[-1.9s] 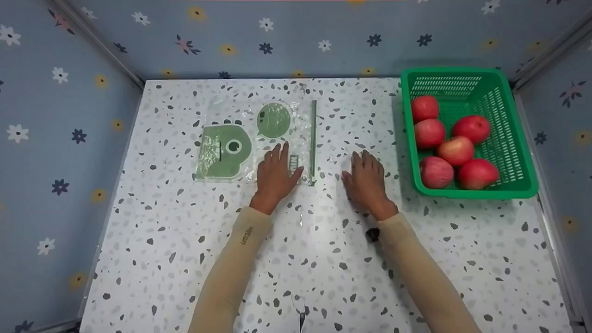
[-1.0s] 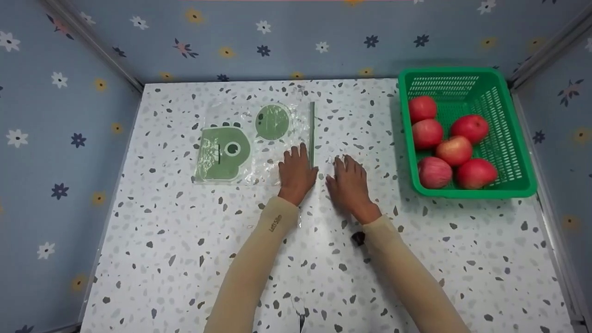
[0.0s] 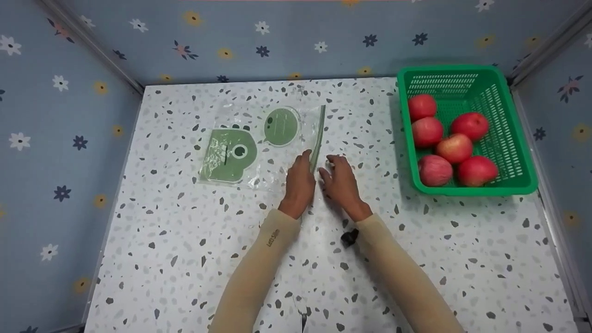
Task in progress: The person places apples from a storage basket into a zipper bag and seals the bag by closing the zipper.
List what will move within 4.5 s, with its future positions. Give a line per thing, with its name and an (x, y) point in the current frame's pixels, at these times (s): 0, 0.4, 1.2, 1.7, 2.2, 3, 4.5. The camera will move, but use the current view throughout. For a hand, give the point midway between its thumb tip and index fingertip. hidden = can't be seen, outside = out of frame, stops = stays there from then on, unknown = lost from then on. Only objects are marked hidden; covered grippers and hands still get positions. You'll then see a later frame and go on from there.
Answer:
clear zipper bag with green dinosaur print: (264, 145) (271, 146) (275, 148) (277, 147) stops
right hand: (317, 159) (318, 157) (322, 160) (326, 161) (329, 159) (334, 151) (402, 146)

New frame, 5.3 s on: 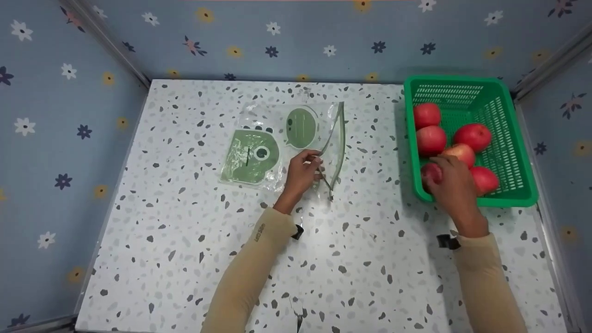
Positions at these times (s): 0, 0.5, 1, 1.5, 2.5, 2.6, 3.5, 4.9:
pinkish red apple: (437, 175) (437, 174) (437, 175) (436, 174) (435, 158) (434, 155) (374, 156) (341, 160)
right hand: (422, 164) (422, 169) (427, 166) (428, 165) (425, 153) (424, 151) (366, 155) (334, 159)

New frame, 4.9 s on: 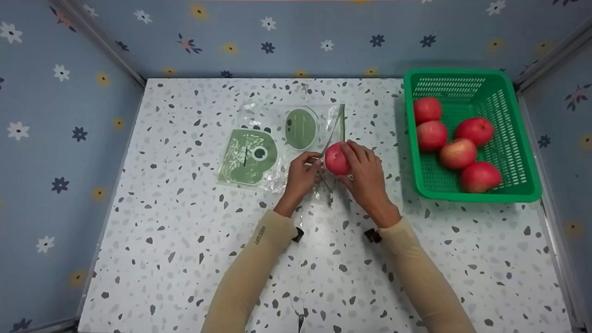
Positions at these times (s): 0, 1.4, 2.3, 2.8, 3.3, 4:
pinkish red apple: (339, 158) (337, 156) (325, 146) stops
right hand: (333, 157) (333, 155) (327, 147) (341, 152) (369, 152) (426, 150)

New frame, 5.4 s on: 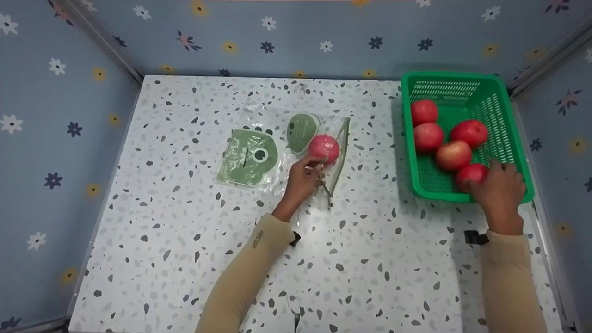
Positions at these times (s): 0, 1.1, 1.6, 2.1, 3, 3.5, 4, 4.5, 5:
red apple: (474, 179) (473, 177) (475, 177) (477, 171) (453, 157) (435, 155) (417, 149) (377, 158) (350, 166)
right hand: (474, 165) (464, 175) (467, 172) (469, 166) (445, 154) (428, 148) (410, 145) (371, 155) (344, 162)

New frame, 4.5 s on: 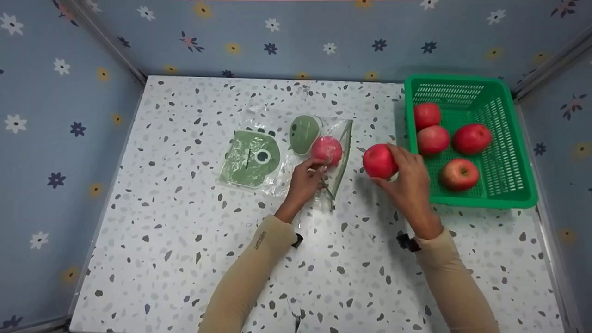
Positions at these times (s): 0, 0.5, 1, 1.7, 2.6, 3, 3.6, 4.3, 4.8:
red apple: (380, 161) (353, 169) (342, 169) (336, 164) (331, 162) (328, 158) stops
right hand: (374, 157) (347, 164) (336, 165) (328, 159) (327, 158) (326, 155) (330, 156) (372, 160) (395, 159)

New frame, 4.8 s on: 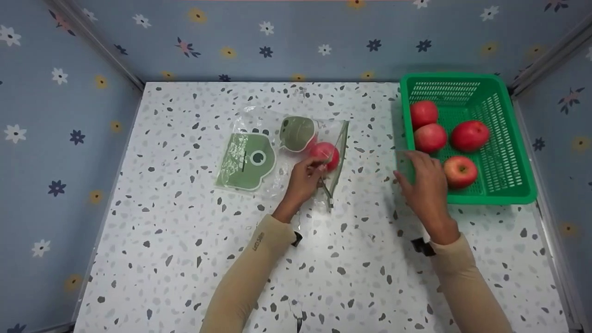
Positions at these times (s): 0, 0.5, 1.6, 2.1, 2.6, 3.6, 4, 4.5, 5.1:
red and yellow apple: (459, 172) (459, 172) (458, 172) (457, 172) (456, 172) (456, 171) (458, 164) (451, 158) (430, 155)
right hand: (393, 158) (417, 158) (459, 164) (459, 165) (450, 170) (446, 171) (449, 163) (445, 154) (424, 150)

